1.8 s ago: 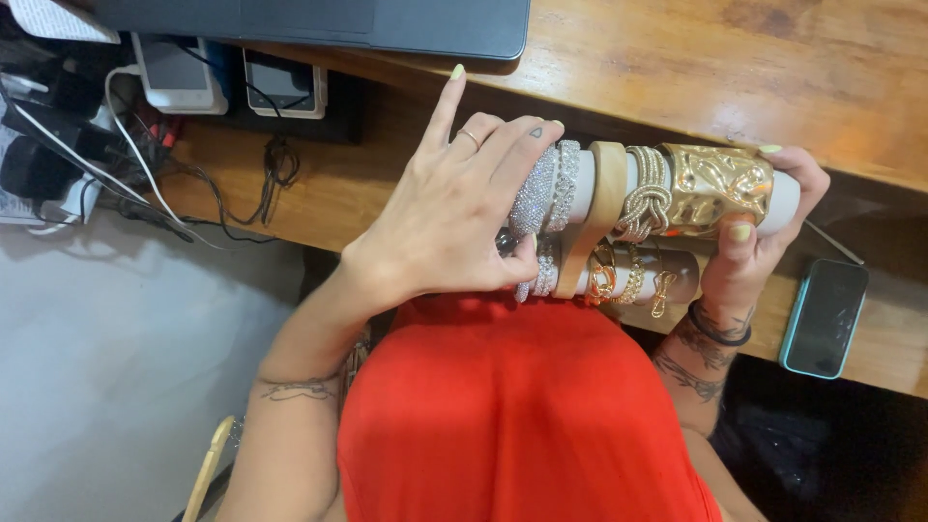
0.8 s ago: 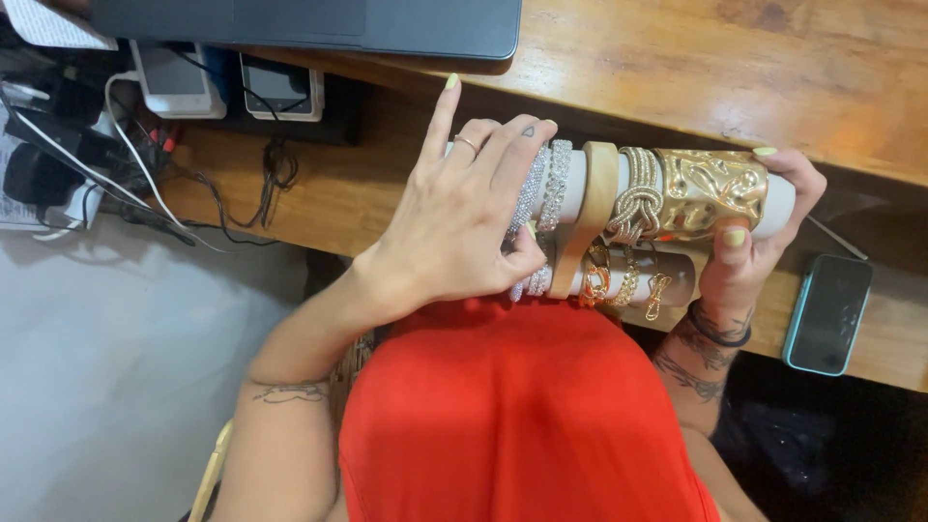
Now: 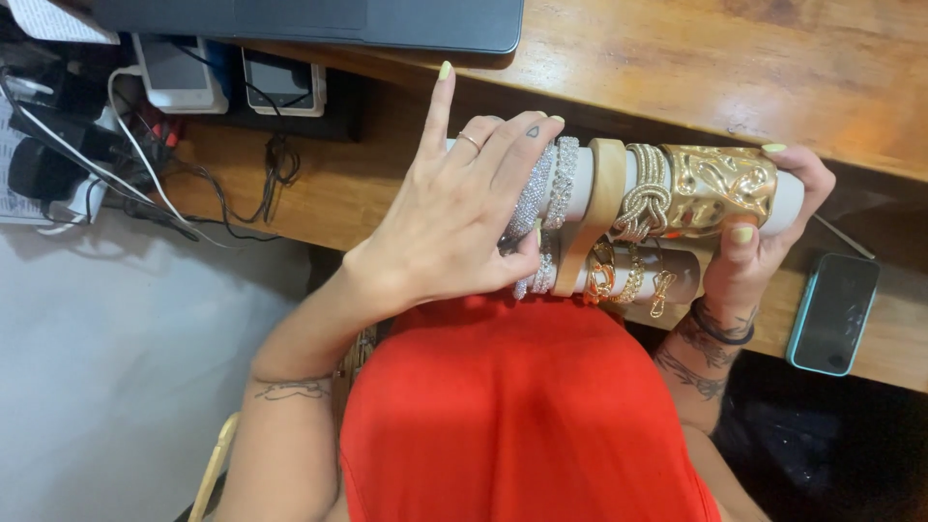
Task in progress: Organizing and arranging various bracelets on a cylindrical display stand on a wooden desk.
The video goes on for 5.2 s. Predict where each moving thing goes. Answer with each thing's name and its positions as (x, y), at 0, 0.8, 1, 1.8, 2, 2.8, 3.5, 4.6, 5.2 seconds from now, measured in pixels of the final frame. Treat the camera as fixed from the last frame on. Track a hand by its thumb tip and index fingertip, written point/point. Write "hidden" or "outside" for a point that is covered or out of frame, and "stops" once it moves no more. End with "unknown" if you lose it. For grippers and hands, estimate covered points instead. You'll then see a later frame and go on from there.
left hand: (534, 231)/(555, 120) (530, 225)/(555, 128) (530, 233)/(559, 126) (533, 219)/(554, 122) (531, 214)/(553, 128) (524, 242)/(545, 144) (527, 235)/(558, 135) (522, 237)/(556, 137) (530, 238)/(550, 123)

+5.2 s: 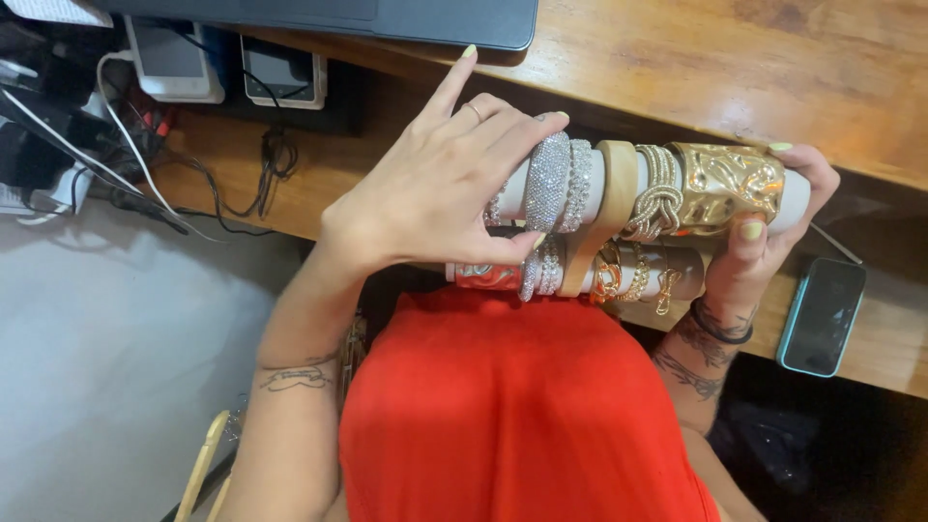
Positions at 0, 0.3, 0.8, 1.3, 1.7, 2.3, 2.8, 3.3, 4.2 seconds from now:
left hand: (537, 237)/(561, 121) (533, 234)/(558, 120) (533, 242)/(563, 116) (535, 233)/(557, 125) (531, 233)/(561, 122) (538, 241)/(564, 133) (537, 187)/(573, 162) (536, 299)/(533, 231) (522, 287)/(522, 233)

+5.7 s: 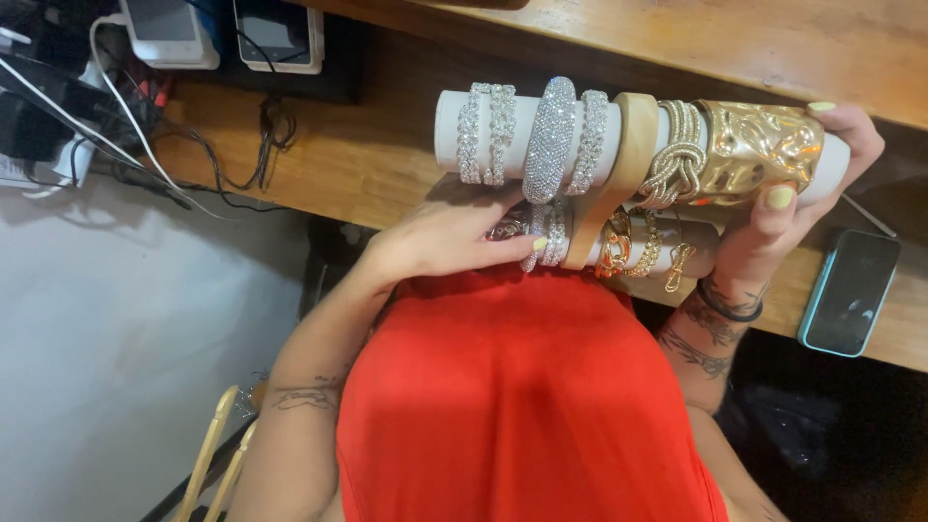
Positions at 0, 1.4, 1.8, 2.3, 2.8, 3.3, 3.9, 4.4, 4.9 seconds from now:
two-tier bracelet display stand: (624, 177) (619, 176) (612, 176) (602, 173) (603, 175) (598, 174) (609, 170) stops
thin gold bow bracelet: (677, 265) (677, 265) (677, 265) (677, 265) (687, 254) (675, 238) (667, 232) stops
left hand: (538, 240)/(544, 186) (545, 263)/(549, 200) (559, 277)/(564, 187) (556, 267)/(552, 199) (559, 268)/(558, 197) (562, 270)/(560, 200) (531, 267)/(538, 203) (520, 268)/(536, 209) (515, 271)/(540, 208)
right hand: (778, 191)/(821, 122) (777, 191)/(819, 125) (779, 191)/(821, 114) (734, 282)/(752, 218) (663, 286)/(678, 225) (676, 248)/(677, 215) (680, 250)/(673, 217) stops

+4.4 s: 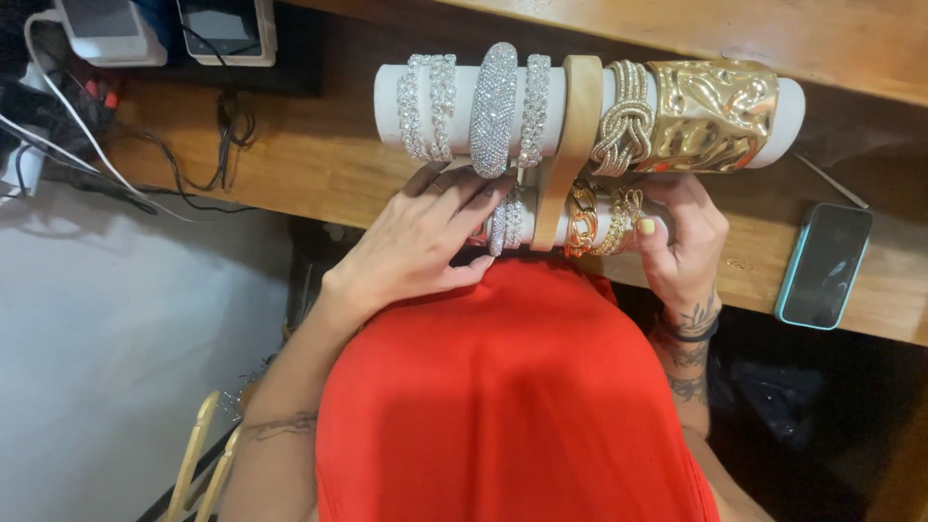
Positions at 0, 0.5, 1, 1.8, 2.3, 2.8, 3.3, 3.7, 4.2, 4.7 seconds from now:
left hand: (492, 252)/(502, 190) (487, 256)/(506, 189) (492, 246)/(506, 192) (496, 177)/(508, 56) (492, 162)/(506, 50) (492, 163)/(505, 53) (492, 167)/(506, 55) (479, 162)/(511, 60) (487, 167)/(507, 59) (483, 154)/(514, 68)
right hand: (646, 222)/(641, 199) (651, 219)/(643, 199) (652, 216)/(644, 197) (655, 211)/(643, 193) stops

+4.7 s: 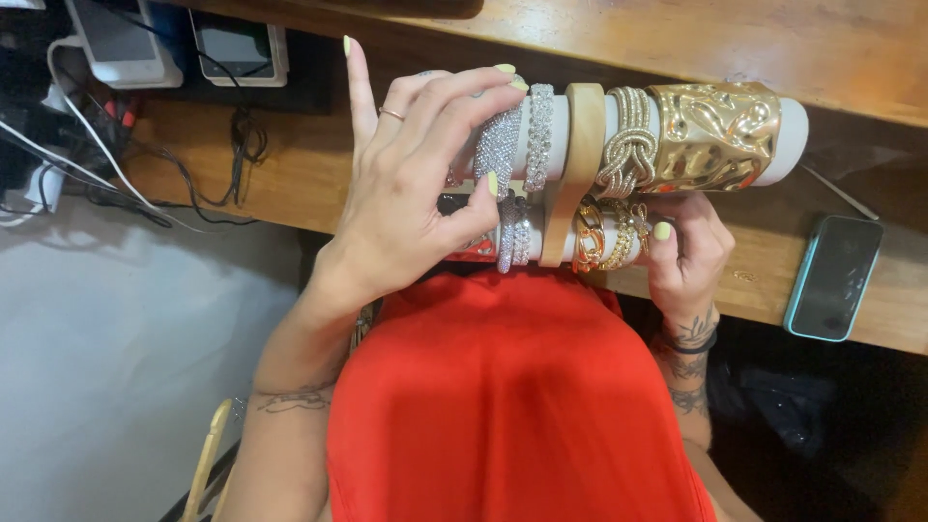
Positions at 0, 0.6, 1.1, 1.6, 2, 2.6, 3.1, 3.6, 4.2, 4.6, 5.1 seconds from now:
left hand: (489, 179)/(519, 97) (495, 189)/(514, 95) (483, 170)/(513, 85) (482, 165)/(518, 99) (489, 183)/(518, 105) (489, 173)/(512, 89) (491, 198)/(515, 91) (489, 194)/(519, 92) (498, 201)/(515, 91) (529, 226)/(518, 82) (519, 200)/(510, 70)

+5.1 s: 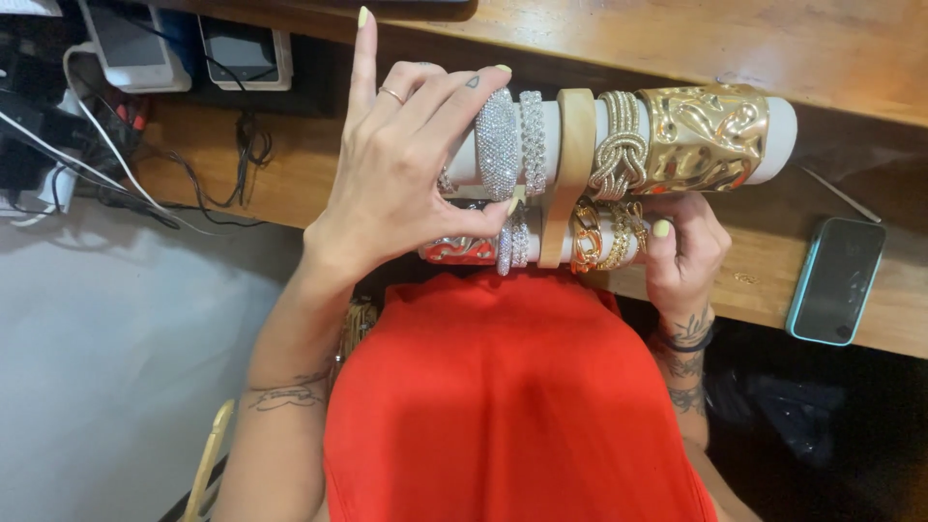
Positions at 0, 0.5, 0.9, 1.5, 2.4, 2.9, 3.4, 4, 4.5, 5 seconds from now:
left hand: (515, 196)/(504, 68) (507, 205)/(506, 86) (499, 204)/(496, 88) (471, 200)/(502, 95) (475, 197)/(507, 102) (468, 205)/(507, 96) (467, 197)/(507, 98) (467, 200)/(506, 100) (468, 196)/(503, 100) (483, 196)/(501, 105)

